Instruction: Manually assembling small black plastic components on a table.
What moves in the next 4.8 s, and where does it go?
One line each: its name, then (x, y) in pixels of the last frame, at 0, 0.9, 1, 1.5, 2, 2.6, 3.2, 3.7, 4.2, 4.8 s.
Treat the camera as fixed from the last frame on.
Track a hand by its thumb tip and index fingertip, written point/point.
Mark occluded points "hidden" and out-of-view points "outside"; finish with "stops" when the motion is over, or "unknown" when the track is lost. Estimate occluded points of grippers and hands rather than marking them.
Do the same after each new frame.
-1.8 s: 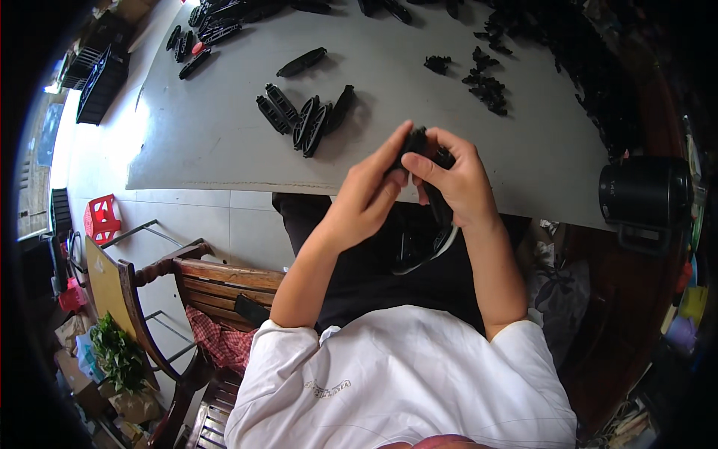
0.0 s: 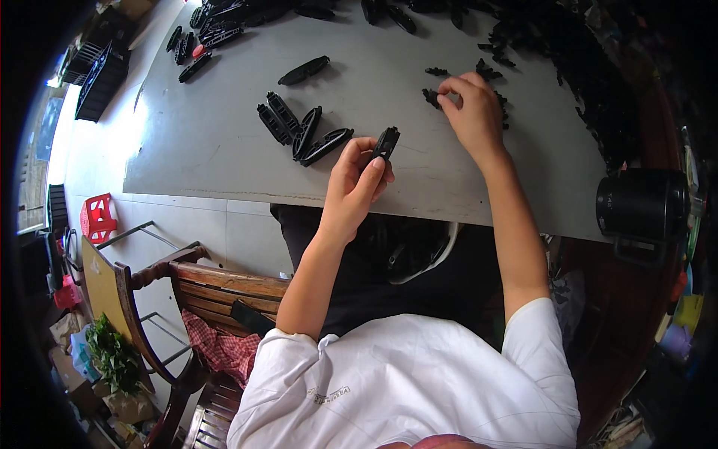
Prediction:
black oblong plastic housing: (383, 149) (392, 150) (396, 155) (445, 143) (458, 145) (422, 194) (460, 137) (449, 118) (439, 204) (437, 227)
black oblong plastic housing: (326, 146) (326, 146) (326, 146) (326, 146) (346, 182) (377, 173) (470, 131) (452, 113) (442, 200) (440, 223)
black oblong plastic housing: (306, 132) (306, 132) (306, 132) (306, 132) (306, 132) (306, 132) (306, 132) (336, 165) (367, 157) (405, 205)
small black plastic clip: (440, 101) (398, 174) (399, 172) hidden hidden hidden hidden hidden hidden hidden
small black plastic clip: (430, 97) (430, 97) (430, 97) (430, 97) (424, 128) (389, 179) hidden hidden hidden hidden
small black plastic clip: (436, 72) (436, 72) (436, 72) (436, 72) (436, 72) (436, 72) (436, 72) (419, 83) (400, 174) hidden
left hand: (382, 156)/(386, 147) (391, 172)/(386, 131) (397, 181)/(392, 132) (364, 166)/(343, 124) (352, 185)/(337, 164) (376, 180)/(372, 144) (354, 150)/(323, 115) (347, 169)/(331, 148) (370, 165)/(373, 141) (393, 225)/(413, 174)
right hand: (440, 98)/(445, 94) (405, 174)/(400, 164) (401, 172)/(402, 161) (443, 143)/(445, 129) (429, 133)/(432, 131) (388, 187)/(392, 182) (472, 97)/(462, 110) (420, 86)/(423, 86) (404, 177)/(405, 174) (402, 209)/(410, 205)

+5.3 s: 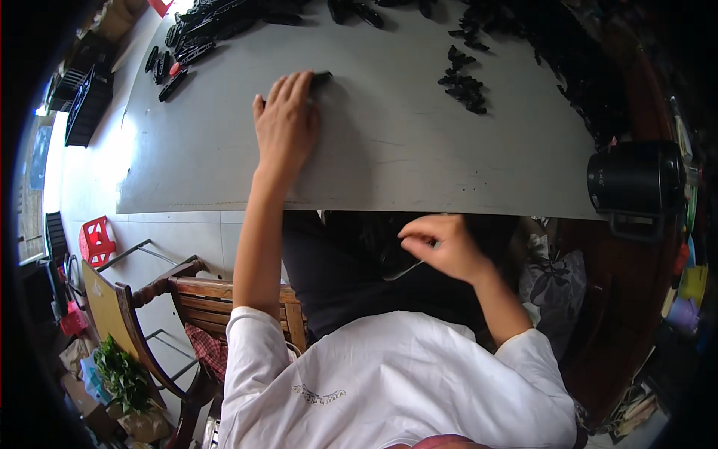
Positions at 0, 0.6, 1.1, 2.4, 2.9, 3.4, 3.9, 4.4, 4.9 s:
black oblong plastic housing: (313, 82) (392, 143) (401, 153) (417, 174) (476, 115) (470, 176) (440, 191) (442, 195) (450, 196)
black oblong plastic housing: (249, 132) (249, 132) (249, 132) (249, 132) (303, 150) (379, 166) (401, 179) (407, 181) (410, 179)
small black plastic clip: hidden (459, 140) (414, 167) hidden hidden hidden hidden hidden hidden
small black plastic clip: hidden hidden hidden (470, 106) (466, 107) (432, 169) (408, 182) (413, 183) (417, 183)
left hand: (309, 103)/(308, 71) (390, 150)/(388, 131) (402, 166)/(398, 137) (405, 201)/(420, 151) (295, 164)/(308, 139) (375, 175)/(384, 146) (404, 204)/(392, 154) (398, 211)/(398, 150) (412, 207)/(398, 155)
right hand: (408, 244)/(406, 233) (464, 143)/(466, 143) (413, 179)/(411, 176) (414, 171)/(418, 168) (461, 115)/(471, 110) (436, 177)/(435, 167) (405, 183)/(412, 174) (400, 192)/(413, 195) (416, 187)/(419, 189)

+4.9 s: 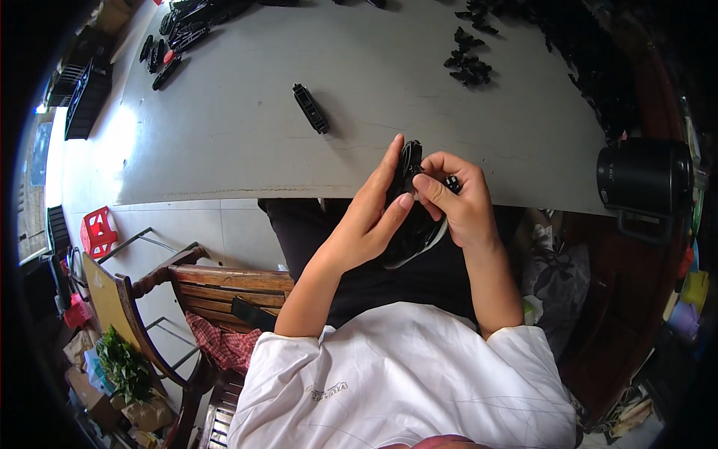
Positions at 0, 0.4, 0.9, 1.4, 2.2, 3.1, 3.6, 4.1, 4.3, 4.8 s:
black oblong plastic housing: (451, 186) (449, 191) (477, 178) (457, 172) (424, 163) (424, 177) (426, 224) hidden hidden hidden
black oblong plastic housing: (408, 168) (409, 168) (472, 165) (456, 164) (428, 163) (430, 174) (431, 222) hidden hidden hidden
black oblong plastic housing: (311, 108) (311, 108) (311, 108) (351, 123) (378, 132) (380, 143) (403, 219) hidden hidden hidden
small black plastic clip: hidden hidden hidden (465, 77) (389, 141) hidden hidden hidden hidden hidden
left hand: (411, 197)/(396, 141) (409, 197)/(397, 136) (356, 163)/(381, 111) (356, 128)/(354, 107) (383, 156)/(378, 109) (390, 166)/(382, 114) (386, 238)/(411, 188) (292, 36)/(295, 7) outside outside
right hand: (415, 176)/(419, 178) (412, 180)/(417, 186) (494, 142)/(477, 145) (462, 78)/(468, 71) (390, 146)/(386, 138) (388, 154)/(389, 149) (397, 227)/(399, 214) (510, 65)/(508, 50) (517, 10)/(530, 3) outside

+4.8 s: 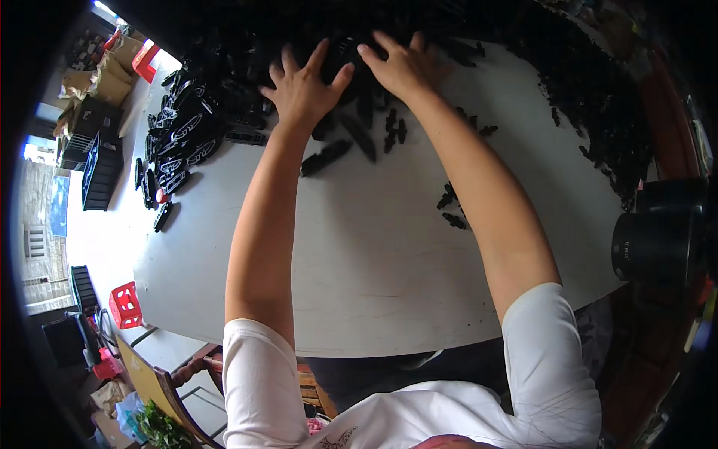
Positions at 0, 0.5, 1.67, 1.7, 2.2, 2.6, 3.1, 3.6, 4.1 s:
black oblong plastic housing: hidden hidden (356, 325) (356, 325) (356, 325) (362, 329) (360, 348) (362, 374) (392, 374)
pile of black plastic housings: (348, 90) (339, 163) (364, 208) stops
small black plastic clip: hidden hidden hidden hidden (450, 298) (448, 300) (444, 433) (387, 404) (402, 379)
left hand: (349, 71)/(319, 40) (332, 143)/(312, 108) (345, 332)/(346, 312) (346, 331)/(345, 312) (355, 328)/(343, 316) (364, 321)/(349, 314) (362, 335)/(347, 332) (355, 369)/(353, 333) (396, 376)/(378, 331)
right hand: (362, 53)/(382, 32) (341, 121)/(344, 99) (441, 225)/(437, 191) (440, 236)/(437, 201) (502, 280)/(501, 275) (443, 295)/(452, 292) (442, 424)/(450, 431) (386, 403)/(391, 395) (399, 383)/(400, 375)

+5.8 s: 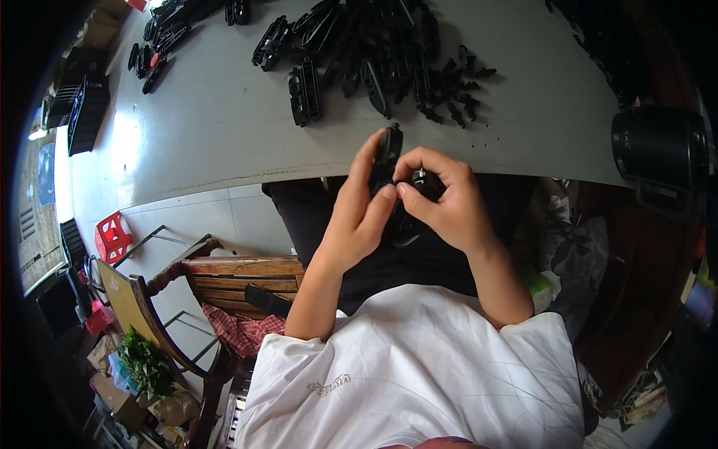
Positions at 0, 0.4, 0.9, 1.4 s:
black oblong plastic housing: (424, 185) (437, 185) (439, 179) (485, 167)
black oblong plastic housing: (386, 158) (380, 160) (405, 171) (491, 162)
left hand: (390, 185)/(378, 133) (393, 187)/(371, 132) (398, 200)/(398, 148) (288, 144)/(300, 93)
right hand: (403, 184)/(400, 176) (407, 183)/(408, 174) (405, 174)/(409, 170) (504, 134)/(482, 147)

